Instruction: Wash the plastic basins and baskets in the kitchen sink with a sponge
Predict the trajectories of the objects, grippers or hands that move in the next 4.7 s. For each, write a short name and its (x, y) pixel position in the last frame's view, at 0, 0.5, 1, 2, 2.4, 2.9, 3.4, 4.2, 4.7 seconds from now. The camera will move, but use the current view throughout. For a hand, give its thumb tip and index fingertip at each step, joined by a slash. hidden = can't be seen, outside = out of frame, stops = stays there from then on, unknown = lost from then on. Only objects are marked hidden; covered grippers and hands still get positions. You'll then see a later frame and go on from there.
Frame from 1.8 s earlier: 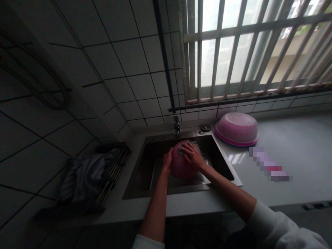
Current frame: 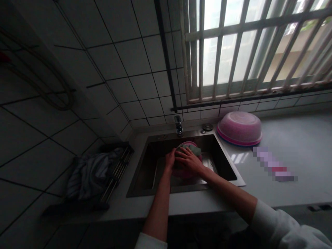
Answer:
green sponge cloth: (190, 149) (190, 149) (184, 153) (188, 149) (189, 149) (190, 149) (190, 148) (185, 151) (189, 151)
right hand: (180, 163)/(173, 159) (181, 164)/(174, 159) (187, 155)/(183, 148) (190, 148)/(186, 144) (181, 163)/(174, 159) (182, 163)/(175, 159) (182, 162)/(175, 158) (181, 167)/(173, 163) (179, 169)/(172, 166)

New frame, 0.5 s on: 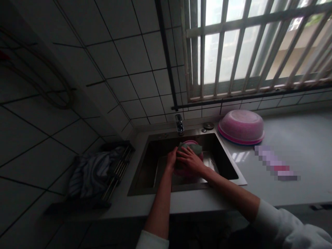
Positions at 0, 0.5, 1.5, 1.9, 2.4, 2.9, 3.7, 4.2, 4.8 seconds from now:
green sponge cloth: (191, 148) (184, 152) (188, 148) (190, 147) (191, 148) (191, 147) (186, 150) (189, 150) (186, 152)
right hand: (182, 162)/(175, 157) (187, 153)/(184, 147) (191, 146)/(187, 143) (182, 162)/(175, 157) (182, 161)/(175, 158) (182, 160)/(175, 157) (182, 166)/(174, 162) (180, 168)/(173, 165) (188, 152)/(185, 146)

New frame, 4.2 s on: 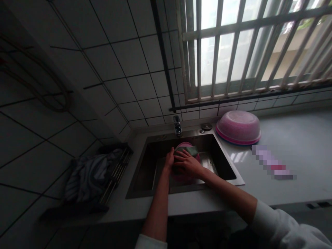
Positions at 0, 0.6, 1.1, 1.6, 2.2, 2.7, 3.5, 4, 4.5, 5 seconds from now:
small pink plastic basin: (186, 162) (183, 162) (186, 159) (186, 158) (181, 154) (178, 155) (172, 157) (142, 145) (143, 142) (144, 139)
green sponge cloth: (188, 151) (185, 153) (191, 147) (192, 146) (192, 144) (188, 145) (197, 158) (198, 137) (198, 157) (198, 158)
left hand: (175, 144)/(178, 154) (178, 150)/(181, 152) (175, 146)/(178, 152) (173, 146)/(176, 153) (164, 146)/(170, 153) unknown
right hand: (179, 169)/(171, 166) (187, 154)/(183, 147) (192, 146)/(188, 139) (194, 144)/(190, 139) (194, 143)/(191, 138) (183, 153)/(186, 141) (200, 157)/(194, 157) (203, 134)/(197, 135) (195, 156)/(193, 153) (195, 151)/(193, 154)

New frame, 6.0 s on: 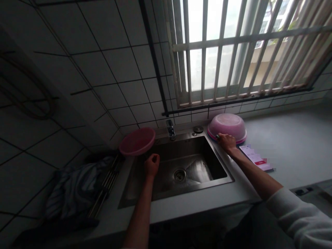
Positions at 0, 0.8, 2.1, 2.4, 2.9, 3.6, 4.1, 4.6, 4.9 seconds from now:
green sponge cloth: (218, 137) (250, 142) (193, 149) (193, 149) (193, 149) (191, 149) (192, 151) (193, 151) (187, 153)
clear plastic basin: (227, 127) (213, 124) (176, 159) (177, 158) (178, 160) (177, 162) (178, 165) stops
left hand: (159, 156)/(160, 157) (157, 156)/(158, 158) (173, 129)/(175, 123) (172, 125)/(175, 122) (171, 124)/(173, 121) (170, 161)/(166, 153) (165, 160)/(160, 152) (163, 158)/(164, 152) (166, 161)/(164, 152)
right hand: (218, 138)/(220, 138) (234, 137)/(242, 141) (190, 152)/(191, 153) (190, 152)/(192, 152) (190, 152)/(191, 153) (187, 153)/(189, 153) (191, 155)/(190, 154) (191, 156)/(191, 153) (186, 156)/(186, 155)

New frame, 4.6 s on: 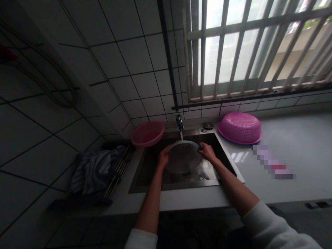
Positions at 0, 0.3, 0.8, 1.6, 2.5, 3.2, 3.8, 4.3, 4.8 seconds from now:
green sponge cloth: (200, 147) (194, 148) (202, 144) (202, 144) (201, 143) (193, 150) (199, 155) (194, 146) (196, 152)
clear plastic basin: (184, 158) (183, 160) (185, 155) (187, 154) (187, 154) (185, 164) (187, 163) (189, 164) (192, 161)
left hand: (170, 150)/(171, 145) (173, 154)/(171, 145) (173, 151)/(171, 144) (173, 146)/(167, 137) (179, 143)/(172, 132) (172, 158)/(172, 155) (172, 159)/(172, 158) (178, 160)/(177, 161) (181, 153)/(180, 150)
right hand: (199, 151)/(199, 149) (194, 151)/(193, 150) (199, 147)/(199, 147) (200, 146)/(199, 146) (198, 146)/(198, 146) (192, 150)/(189, 149) (199, 144)/(197, 147) (201, 138)/(198, 141) (193, 141)/(193, 149)

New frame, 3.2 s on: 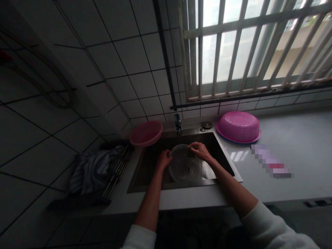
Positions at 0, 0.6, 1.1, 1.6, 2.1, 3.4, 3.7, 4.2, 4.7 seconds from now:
green sponge cloth: (191, 149) (198, 154) (193, 146) (195, 152) (182, 161) (179, 156) (192, 147) (181, 151) (181, 164)
clear plastic basin: (184, 163) (186, 163) (188, 164) (191, 160) (196, 150) hidden (201, 155) (197, 155) (194, 153)
left hand: (171, 157)/(171, 155) (171, 159)/(170, 158) (177, 159)/(176, 160) (179, 153)/(179, 150) (179, 144)/(184, 144) unknown
right hand: (190, 149)/(187, 149) (197, 143)/(196, 147) (199, 137)/(196, 141) (191, 141)/(191, 148) (181, 159)/(180, 156) (181, 159)/(178, 154) (187, 145)/(186, 147) (181, 154)/(179, 153) (183, 168)/(180, 166)

